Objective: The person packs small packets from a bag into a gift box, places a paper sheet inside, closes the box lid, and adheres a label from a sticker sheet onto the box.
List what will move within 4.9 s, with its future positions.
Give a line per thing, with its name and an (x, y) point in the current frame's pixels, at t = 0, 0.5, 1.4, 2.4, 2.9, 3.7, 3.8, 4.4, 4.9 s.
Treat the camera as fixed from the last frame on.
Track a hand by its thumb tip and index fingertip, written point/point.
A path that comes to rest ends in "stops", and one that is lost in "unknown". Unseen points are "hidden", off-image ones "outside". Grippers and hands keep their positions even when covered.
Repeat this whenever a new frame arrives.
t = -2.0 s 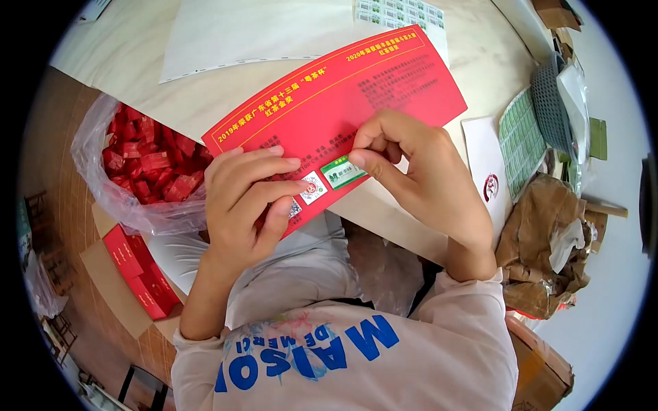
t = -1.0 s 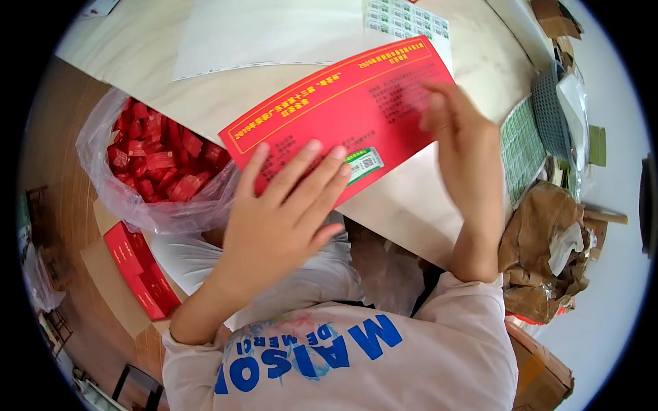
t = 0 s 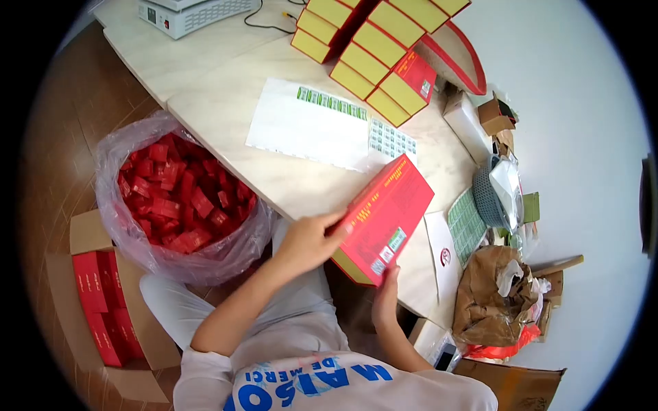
red gift box with yellow ends: (382, 219) (453, 162) (419, 75) stops
red gift box with gold emblem: (88, 282) (88, 282) (88, 282) (104, 281) (108, 280) (104, 284) (138, 254) (359, 213) (361, 212)
left hand: (350, 227)/(345, 214) (359, 216)/(365, 199) (336, 221)/(341, 208) (110, 304)/(94, 296) (113, 302)/(97, 287) (91, 338)/(94, 325) (99, 324)/(103, 304) (337, 171)/(336, 162) (322, 185)/(322, 172)
right hand: (397, 268)/(386, 251) (469, 225)/(468, 202) (421, 92)/(428, 89) (273, 261)/(277, 244) (265, 249)/(270, 236) (227, 265)/(219, 245) (228, 269)/(224, 239) (425, 243)/(428, 228) (418, 239)/(429, 234)

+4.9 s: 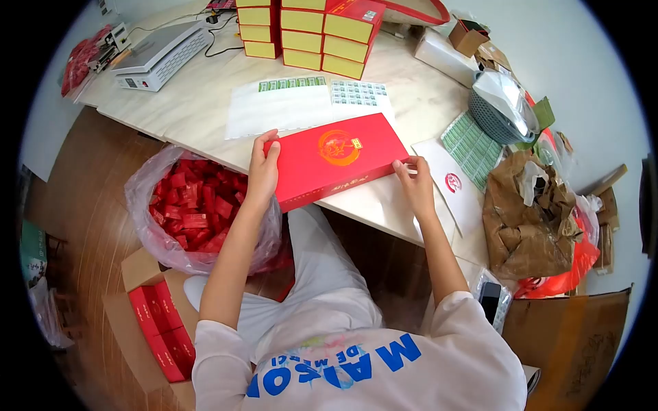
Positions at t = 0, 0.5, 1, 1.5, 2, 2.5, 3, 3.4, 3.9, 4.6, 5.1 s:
red gift box with gold emblem: (337, 159) (346, 167) (372, 177) (390, 179) (402, 181) (364, 148) (345, 133) (354, 135) stops
bunch of small red packets: hidden hidden hidden hidden hidden hidden hidden hidden (218, 224) (210, 256) (206, 250)
left hand: (275, 141)/(277, 133) (244, 146)/(257, 135) (307, 167)/(289, 145) (340, 174)/(310, 152) (332, 161)/(323, 157) (304, 119)/(313, 132) (253, 147)/(261, 144) (221, 256)/(222, 253) (218, 241)/(215, 241) (205, 245)/(208, 247) (209, 243)/(204, 248)
right hand: (394, 162)/(409, 156) (414, 153)/(414, 171) (453, 145)/(440, 151) (473, 158)/(446, 143) (490, 154)/(468, 136) (371, 176)/(370, 180) (358, 165)/(354, 161) (220, 228)/(221, 218) (222, 213)/(224, 217) (214, 227)/(214, 221) (216, 212)/(215, 208)

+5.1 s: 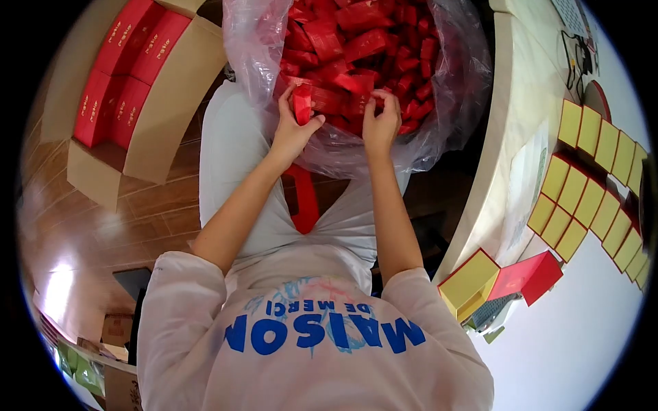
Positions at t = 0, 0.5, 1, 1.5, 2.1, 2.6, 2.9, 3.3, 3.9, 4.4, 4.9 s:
bunch of small red packets: (302, 105) (324, 121) (310, 118) (309, 129) (303, 108) (336, 172) (300, 248) (404, 324) (480, 304) (474, 310) (466, 304)
left hand: (323, 115)/(299, 92) (344, 137)/(317, 89) (314, 98)/(326, 101) (317, 107)/(316, 107) (321, 110)/(283, 86) (350, 186)/(330, 134) (310, 247)/(297, 205) (413, 325)/(432, 294) (499, 304)/(507, 282) (504, 304)/(495, 291) (495, 295)/(499, 291)
right hand: (372, 98)/(377, 93) (353, 97)/(340, 100) (348, 110)/(366, 92) (361, 117)/(360, 97) (322, 109)/(329, 96) (366, 152)/(360, 132) (326, 237)/(315, 215) (428, 323)/(439, 294) (505, 307)/(504, 287) (503, 307)/(491, 295) (489, 297)/(488, 289)

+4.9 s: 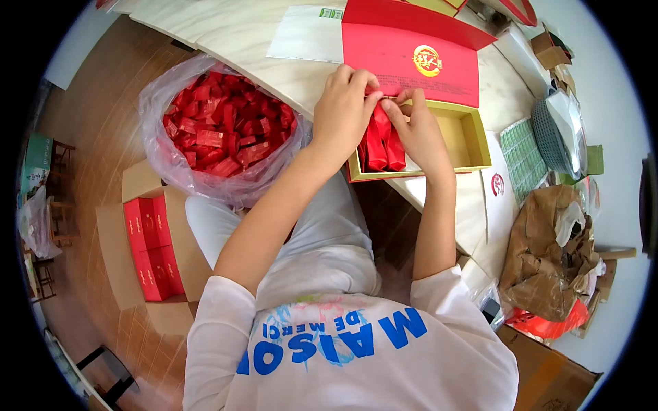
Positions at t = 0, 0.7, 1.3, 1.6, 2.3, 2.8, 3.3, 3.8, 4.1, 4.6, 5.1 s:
bunch of small red packets: (381, 137) (382, 114) (382, 99) stops
bunch of small red packets: hidden hidden hidden hidden (267, 100) (222, 151) (226, 162) (211, 172) (210, 173) (225, 165) (201, 181)
left hand: (378, 93)/(371, 85) (381, 138)/(348, 101) (218, 163)/(214, 157) (218, 175)/(217, 168) (234, 168)/(235, 164) (215, 159)/(229, 158) (207, 163)/(211, 160) (211, 160)/(222, 156) (214, 162)/(223, 158) (226, 159)/(228, 157) (201, 173)/(199, 176)
right hand: (386, 102)/(396, 103) (383, 100)/(397, 109) (226, 108)/(225, 102) (256, 103)/(265, 85) (276, 108)/(278, 88) (239, 157)/(226, 145) (243, 152)/(249, 145) (229, 182)/(213, 166) (222, 174)/(204, 159) (221, 151)/(229, 144) (228, 170)/(218, 160)

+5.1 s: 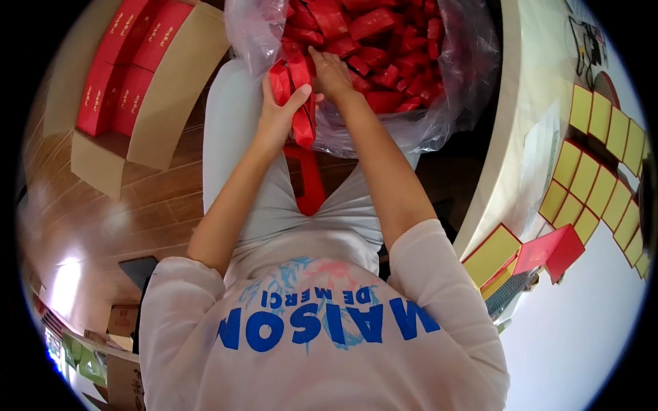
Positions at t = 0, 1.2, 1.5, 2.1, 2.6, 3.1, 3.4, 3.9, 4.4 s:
bunch of small red packets: (295, 95) (525, 342) (514, 312) (500, 302) (497, 299) (496, 302) (495, 302) (490, 287) (490, 287)
left hand: (306, 85)/(289, 69) (525, 336)/(559, 306) (518, 316)/(540, 288) (519, 286)/(522, 268) (516, 283)/(520, 268) (492, 299)/(513, 291) (483, 313)/(510, 298) (480, 306)/(506, 266) (335, 142)/(342, 136)
right hand: (311, 77)/(313, 52) (543, 329)/(555, 314) (529, 305)/(535, 293) (518, 289)/(517, 276) (515, 284)/(513, 274) (513, 282)/(511, 279) (512, 278)/(503, 269) (506, 267)/(508, 257) (390, 90)/(395, 78)

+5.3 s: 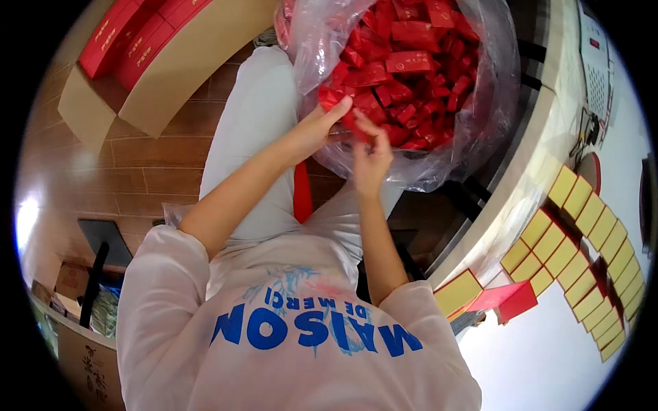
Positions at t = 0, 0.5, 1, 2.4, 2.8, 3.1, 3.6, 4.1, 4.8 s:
bunch of small red packets: (339, 108) (335, 112) (321, 104) (338, 124) (343, 132) (341, 133) (407, 215) (463, 352) (454, 322)
left hand: (346, 99)/(351, 102) (341, 127)/(339, 91) (339, 109)/(319, 81) (363, 130)/(339, 99) (365, 133)/(343, 106) (361, 124)/(347, 108) (431, 236)/(421, 178) (462, 360)/(493, 339) (466, 326)/(475, 313)
right hand: (359, 131)/(361, 122) (343, 112)/(346, 97) (340, 71)/(345, 70) (397, 129)/(405, 118) (373, 126)/(373, 112) (394, 127)/(397, 122) (447, 202)/(447, 190) (474, 359)/(487, 345) (470, 328)/(473, 314)

